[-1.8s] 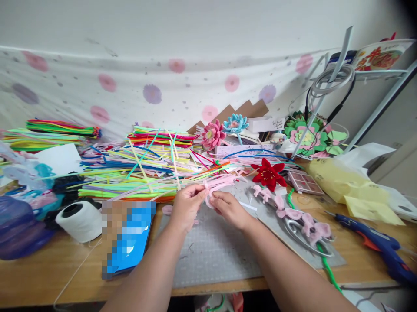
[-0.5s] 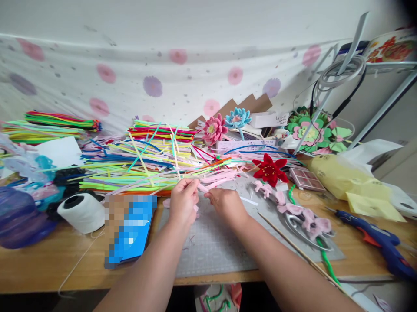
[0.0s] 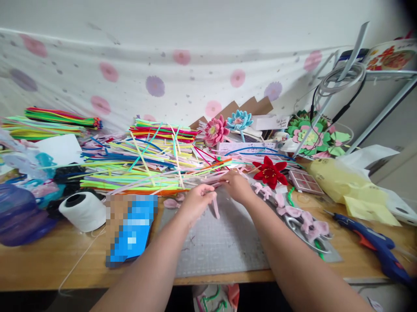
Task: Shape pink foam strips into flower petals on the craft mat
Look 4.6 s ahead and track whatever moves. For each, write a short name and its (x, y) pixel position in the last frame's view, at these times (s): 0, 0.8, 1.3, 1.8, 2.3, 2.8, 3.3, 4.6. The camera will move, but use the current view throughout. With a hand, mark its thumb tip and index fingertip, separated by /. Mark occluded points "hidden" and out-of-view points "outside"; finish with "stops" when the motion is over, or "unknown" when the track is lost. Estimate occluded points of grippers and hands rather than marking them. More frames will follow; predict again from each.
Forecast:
bunch of pink fuzzy strips (petal): (214, 198) (216, 190) (211, 187) (211, 192) (203, 190) (206, 188) (211, 192) (212, 191)
left hand: (216, 192)/(213, 192) (217, 184)/(219, 189) (210, 181)/(209, 187) (210, 181)/(205, 187) (202, 179)/(199, 185) (205, 178)/(205, 184) (205, 189)/(203, 177) (207, 185)/(204, 185)
right hand: (222, 182)/(217, 182) (225, 175)/(223, 181) (215, 185)/(221, 190) (213, 189)/(216, 192) (211, 192)/(206, 188) (212, 191)/(208, 194) (213, 189)/(218, 195) (215, 186)/(218, 191)

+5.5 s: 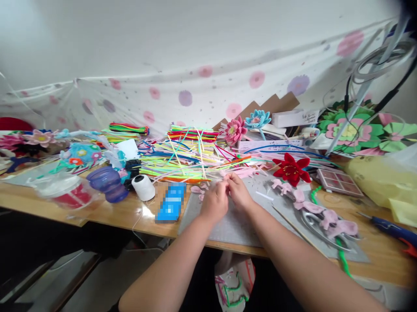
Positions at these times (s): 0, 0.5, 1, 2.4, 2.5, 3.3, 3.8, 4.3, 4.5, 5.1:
bunch of pink fuzzy strips (petal): (225, 180) (213, 187) (221, 181) (223, 180) (213, 189) (234, 236) (239, 267) (218, 269) (212, 255) (193, 227)
single pink fuzzy strip: hidden hidden hidden hidden hidden hidden (232, 193) (232, 193) (232, 193) (215, 202)
left hand: (227, 194)/(231, 187) (215, 196)/(219, 195) (154, 227)/(162, 220) (177, 209)/(180, 200) (194, 210)/(194, 197) (231, 250)/(230, 271) (234, 293)/outside (226, 274)/(232, 265) (217, 259)/(221, 267) (196, 221)/(198, 229)
right hand: (224, 177)/(225, 182) (214, 189)/(218, 191) (222, 178)/(225, 181) (221, 175)/(220, 180) (215, 180)/(212, 185) (237, 217)/(232, 224) (247, 227)/(239, 238) (217, 241)/(212, 255) (227, 207)/(220, 214) (225, 207)/(226, 211)

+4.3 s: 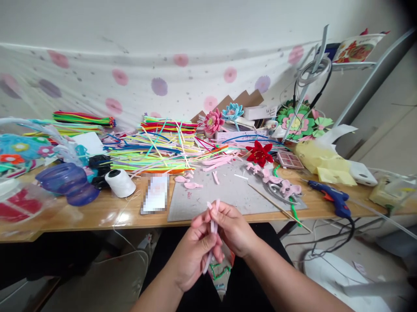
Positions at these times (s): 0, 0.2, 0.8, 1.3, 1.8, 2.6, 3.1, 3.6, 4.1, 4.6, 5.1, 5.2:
bunch of pink fuzzy strips (petal): (212, 232) (205, 226) (184, 209) (203, 226) (220, 228) (207, 228) (214, 228) (217, 202) (221, 211) (230, 209) (224, 224) (223, 225)
single pink fuzzy strip: (216, 178) (216, 178) (203, 185) hidden hidden hidden hidden hidden hidden hidden hidden hidden
left hand: (219, 234)/(223, 229) (210, 227)/(214, 233) (187, 203)/(189, 210) (207, 216)/(206, 227) (216, 223)/(219, 224) (196, 199)/(195, 209) (208, 202)/(207, 214) (221, 212)/(222, 208) (221, 215)/(225, 218) (229, 225)/(229, 234) (228, 228)/(228, 233) (226, 219)/(227, 226)
right hand: (210, 210)/(206, 223) (213, 186)/(208, 194) (211, 188)/(212, 191) (216, 211)/(215, 211) (222, 223)/(221, 225) (229, 235)/(223, 239) (210, 230)/(207, 228) (220, 218)/(215, 223) (227, 213)/(225, 212) (226, 206)/(225, 208) (224, 213)/(225, 218) (223, 213)/(224, 220)

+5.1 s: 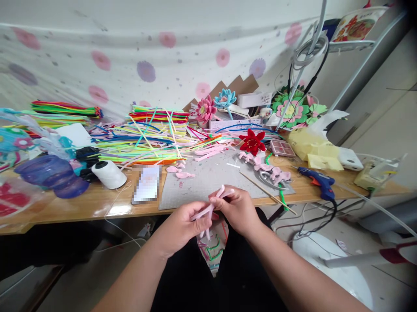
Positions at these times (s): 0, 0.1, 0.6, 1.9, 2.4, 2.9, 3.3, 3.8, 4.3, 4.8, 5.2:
bunch of pink fuzzy strips (petal): (210, 210) (209, 210) (216, 202) (218, 203) (212, 210) (216, 218) (211, 222) (208, 240) (207, 216) (207, 223) (201, 221)
left hand: (213, 213)/(214, 218) (212, 205)/(213, 212) (212, 215)/(214, 219) (216, 211)/(210, 219) (211, 211)/(204, 222) (213, 222)/(207, 227) (203, 222)/(203, 232) (205, 228)/(200, 237) (201, 219)/(201, 227) (207, 222)/(201, 228) (195, 218)/(197, 226)
right hand: (210, 199)/(211, 204) (209, 199)/(210, 206) (209, 201)/(210, 209) (210, 202)/(211, 204) (214, 213)/(210, 214) (219, 216)/(211, 221) (209, 220)/(208, 225) (216, 230)/(206, 228) (206, 216)/(211, 223) (209, 227)/(206, 228) (201, 216)/(204, 222)

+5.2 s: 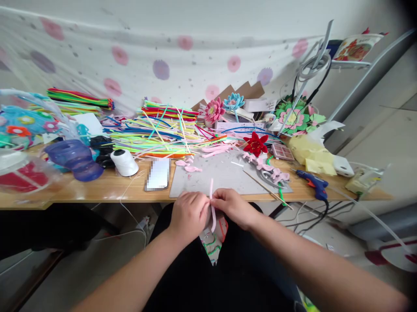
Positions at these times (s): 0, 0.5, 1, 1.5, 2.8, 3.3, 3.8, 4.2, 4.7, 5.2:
bunch of pink fuzzy strips (petal): (212, 205) (202, 193) (223, 200) (216, 192) (217, 195) (215, 194) (216, 197) (216, 196) (216, 193) (220, 186)
left hand: (207, 202)/(208, 209) (205, 186)/(204, 193) (226, 209)/(220, 213) (221, 197)/(219, 195) (221, 193)/(217, 200) (221, 194)/(218, 199) (222, 193)/(222, 197) (222, 193)/(222, 196) (210, 181)/(206, 182) (223, 184)/(228, 185)
right hand: (212, 201)/(215, 206) (205, 208)/(206, 212) (228, 196)/(233, 206) (223, 200)/(227, 210) (219, 206)/(217, 213) (219, 204)/(222, 214) (218, 207)/(220, 218) (219, 197)/(215, 207) (221, 197)/(221, 207) (220, 191)/(221, 206)

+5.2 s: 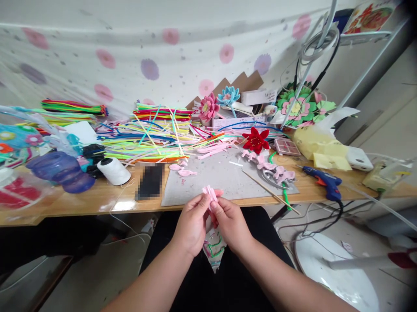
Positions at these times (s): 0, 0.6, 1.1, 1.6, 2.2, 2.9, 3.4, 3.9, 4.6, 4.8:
bunch of pink fuzzy strips (petal): (210, 195) (209, 207) (197, 232) (194, 170) (197, 169) (193, 178) (195, 175) (194, 174) (194, 176) (191, 184)
left hand: (212, 193)/(219, 194) (214, 204)/(218, 213) (213, 229)/(208, 242) (154, 177)/(158, 173) (147, 175)/(150, 170) (190, 183)/(192, 188) (159, 185)/(157, 176) (190, 172)/(191, 178) (158, 183)/(157, 176) (191, 184)/(194, 181)
right hand: (210, 202)/(212, 218) (214, 216)/(201, 204) (213, 226)/(208, 228) (204, 173)/(203, 174) (207, 172)/(205, 172) (205, 179)/(203, 179) (206, 176)/(203, 177) (204, 178)/(201, 177) (204, 178)/(203, 179) (201, 183)/(200, 185)

